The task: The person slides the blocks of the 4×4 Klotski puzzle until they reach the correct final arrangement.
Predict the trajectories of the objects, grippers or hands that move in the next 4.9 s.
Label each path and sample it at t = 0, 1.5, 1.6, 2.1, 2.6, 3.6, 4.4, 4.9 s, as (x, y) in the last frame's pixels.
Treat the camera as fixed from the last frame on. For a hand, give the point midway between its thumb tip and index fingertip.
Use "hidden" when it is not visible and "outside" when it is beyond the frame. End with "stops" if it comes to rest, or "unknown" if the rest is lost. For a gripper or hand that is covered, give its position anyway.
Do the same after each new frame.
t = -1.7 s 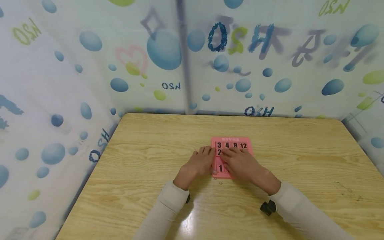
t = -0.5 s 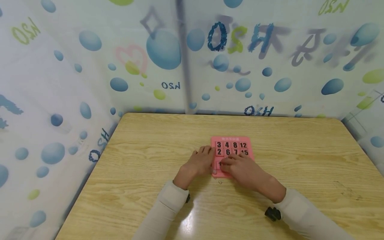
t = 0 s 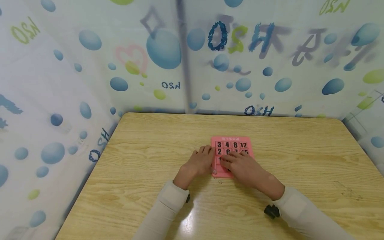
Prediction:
right hand: (221, 166) (225, 174) (224, 174) (220, 174) (226, 173) (232, 174) (227, 173) (236, 172)

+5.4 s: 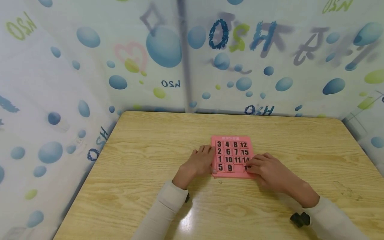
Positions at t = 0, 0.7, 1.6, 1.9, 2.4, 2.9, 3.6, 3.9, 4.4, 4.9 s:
pink tile numbered 13: (247, 169) (243, 169) (239, 169) stops
pink tile numbered 14: (246, 160) (246, 160) (246, 160) (246, 160) (246, 161) (247, 164) (248, 169) stops
right hand: (245, 172) (241, 173) (241, 165) (244, 166) (244, 167) (244, 170) (245, 175) (245, 169) (240, 160) (240, 163)

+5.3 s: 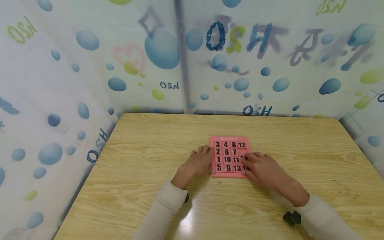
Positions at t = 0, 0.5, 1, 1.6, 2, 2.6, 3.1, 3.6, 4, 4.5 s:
pink tile numbered 12: (242, 145) (242, 145) (242, 146) (242, 147) (243, 150) (243, 152) hidden hidden hidden hidden
right hand: (239, 166) (240, 168) (238, 155) (236, 154) (236, 157) (237, 160) (229, 152) (228, 152) (231, 152) (235, 152)

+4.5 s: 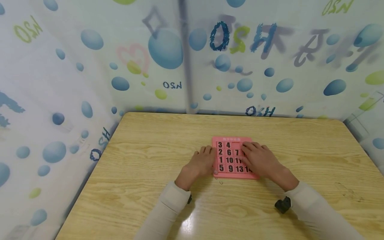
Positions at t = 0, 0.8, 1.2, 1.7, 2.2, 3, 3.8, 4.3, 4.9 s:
pink tile numbered 4: (228, 145) (228, 145) (229, 145) (232, 145) (236, 145) hidden hidden hidden hidden
pink tile numbered 3: (220, 145) (220, 145) (220, 145) (220, 145) (220, 145) (220, 145) (222, 145) (228, 145) (228, 145)
right hand: (238, 152) (227, 152) (223, 153) (225, 153) (230, 153) (223, 153) (218, 153) (222, 153) (221, 156)

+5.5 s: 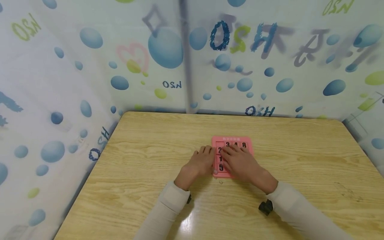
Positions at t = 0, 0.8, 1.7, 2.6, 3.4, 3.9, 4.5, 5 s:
right hand: (218, 157) (217, 153) (219, 159) (218, 165) (218, 161) (218, 161) (216, 175) (217, 173)

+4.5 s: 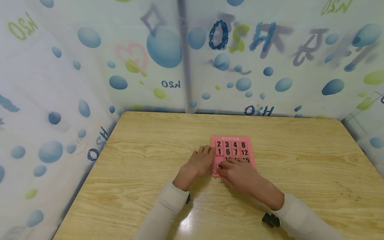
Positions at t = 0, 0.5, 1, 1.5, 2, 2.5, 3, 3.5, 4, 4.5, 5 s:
pink tile numbered 9: hidden hidden hidden hidden hidden (230, 167) (228, 167) (223, 167) stops
right hand: (215, 175) (216, 172) (216, 169) (216, 167) (223, 171) (226, 174) (224, 175) (220, 176) (220, 176) (235, 174) (236, 175)

